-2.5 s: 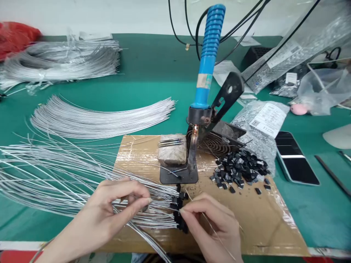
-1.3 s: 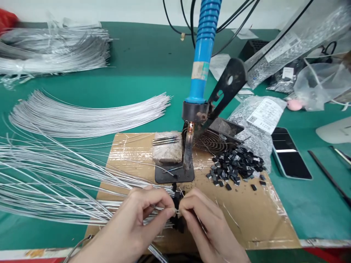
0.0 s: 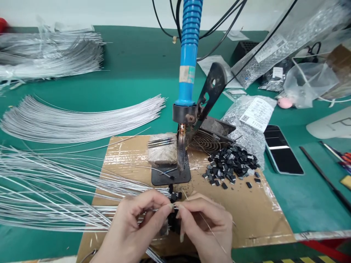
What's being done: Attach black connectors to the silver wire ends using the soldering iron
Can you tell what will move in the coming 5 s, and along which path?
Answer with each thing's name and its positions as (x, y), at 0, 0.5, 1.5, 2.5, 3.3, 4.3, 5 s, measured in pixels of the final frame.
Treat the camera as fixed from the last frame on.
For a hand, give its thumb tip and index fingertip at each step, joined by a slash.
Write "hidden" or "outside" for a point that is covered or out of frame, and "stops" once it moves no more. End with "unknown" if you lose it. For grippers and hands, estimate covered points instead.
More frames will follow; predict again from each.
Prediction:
thin solder wire: (211, 229) (208, 221) (212, 215) (209, 217) (209, 218) (217, 215) (241, 219)
silver wire lead: (162, 208) (159, 202) (162, 207) (163, 203) (163, 199) (164, 200) (166, 197)
left hand: (172, 203)/(171, 219) (170, 199)/(166, 212) (170, 201)/(167, 220) (170, 200)/(171, 213) (171, 196)/(172, 207) (172, 198)/(173, 208) (173, 196)/(173, 203)
right hand: (179, 205)/(175, 214) (185, 198)/(175, 197) (177, 205)/(175, 212) (181, 198)/(174, 205) (179, 198)/(175, 200) (182, 197)/(177, 207) (202, 193)/(181, 195)

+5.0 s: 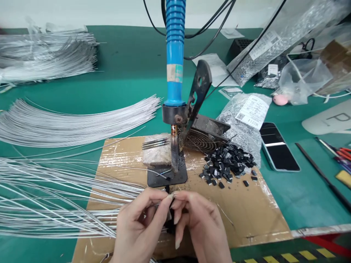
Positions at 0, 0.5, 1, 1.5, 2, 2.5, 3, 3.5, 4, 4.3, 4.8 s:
thin solder wire: (238, 219) (251, 220) (246, 217) (217, 218) (213, 217) (209, 215) (210, 214) (214, 212) stops
silver wire lead: (161, 199) (164, 199) (163, 199) (165, 199) (164, 198) (163, 192) (161, 186) (159, 181) stops
small black connector: hidden (217, 183) (211, 191) (180, 197) (177, 197) (176, 192) (173, 183) (173, 178) stops
left hand: (168, 198)/(169, 205) (168, 198)/(169, 201) (167, 197)/(168, 200) (174, 200)/(173, 206) (177, 198)/(172, 205) (175, 192)/(173, 198) (170, 182)/(171, 190) (171, 177)/(171, 184) stops
right hand: (197, 194)/(176, 198) (220, 186)/(221, 186) (213, 189)/(215, 189) (183, 193)/(179, 195) (180, 195)/(176, 198) (202, 190)/(191, 176) (193, 189)/(197, 207) (188, 190)/(196, 203) stops

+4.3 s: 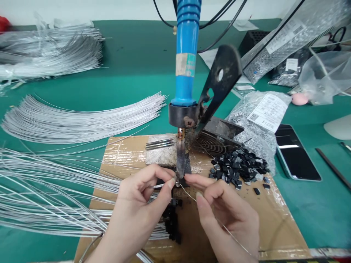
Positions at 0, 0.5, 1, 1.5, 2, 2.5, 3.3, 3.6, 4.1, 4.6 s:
thin solder wire: (223, 226) (222, 226) (220, 227) (218, 227) (216, 227) stops
right hand: (194, 197)/(202, 213) (196, 196)/(203, 213) (196, 196)/(202, 215) (196, 196)/(202, 216) (194, 197)/(200, 216) (193, 197)/(199, 216) (194, 196)/(199, 216) (193, 196)/(198, 214) (192, 197)/(196, 213) (192, 197)/(195, 212)

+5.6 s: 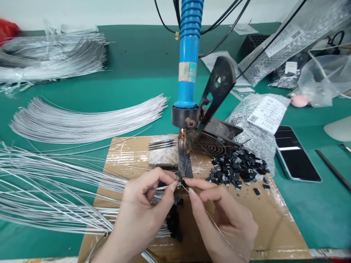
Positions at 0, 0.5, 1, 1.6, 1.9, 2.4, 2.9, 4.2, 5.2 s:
thin solder wire: (215, 225) (242, 211) (261, 200) (267, 213) (263, 203) hidden hidden (217, 212) (201, 229)
small black connector: (179, 184) (171, 193) (171, 193) (171, 193) (171, 193) (171, 193) (171, 193) (171, 193) hidden
silver wire lead: (104, 147) (104, 147) (120, 141) (109, 139) (84, 156) (154, 213) (156, 220) (165, 241) (161, 216)
left hand: (174, 184)/(179, 192) (156, 187)/(161, 189) (135, 134)/(135, 136) (122, 134)/(124, 134) (106, 150)/(107, 150) (143, 200)/(155, 205) (149, 204)/(163, 206) (165, 227)/(168, 242) (173, 208)/(169, 224)

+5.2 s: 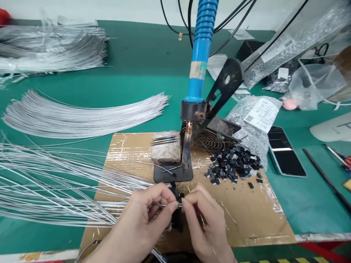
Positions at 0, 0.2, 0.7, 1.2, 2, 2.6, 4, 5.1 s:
thin solder wire: (202, 218) (205, 219) (216, 221) (216, 220) (219, 216) stops
silver wire lead: (166, 205) (165, 200) (165, 197) (167, 199) (168, 202) stops
left hand: (175, 200)/(171, 215) (173, 194)/(169, 208) (174, 193)/(170, 203) (175, 194)/(172, 206) (175, 198)/(174, 211) stops
right hand: (190, 201)/(188, 218) (220, 185)/(207, 200) (186, 195)/(176, 195) (184, 197)/(178, 202) (187, 198)/(180, 206) (186, 196)/(179, 205) (189, 196)/(182, 204) (191, 196)/(183, 204)

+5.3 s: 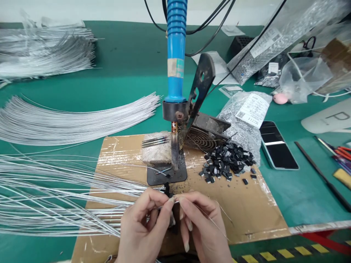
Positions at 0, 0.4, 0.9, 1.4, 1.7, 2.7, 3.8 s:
thin solder wire: (210, 219) (211, 221) (213, 219) (219, 216) (219, 217) (250, 214) (225, 213)
silver wire lead: (162, 205) (162, 203) (163, 205) (164, 207) (164, 205) (163, 197) (164, 197)
small black connector: hidden hidden hidden hidden hidden (217, 178) (186, 191)
left hand: (169, 199)/(168, 212) (168, 199)/(168, 210) (170, 201)/(169, 211) (170, 204)/(170, 214) (169, 202)/(170, 212) (170, 192)/(171, 194) (170, 196)/(171, 202)
right hand: (183, 199)/(174, 205) (179, 200)/(175, 207) (179, 201)/(176, 210) (181, 202)/(180, 212) (183, 199)/(180, 210) (223, 183)/(215, 181) (188, 192)/(186, 193)

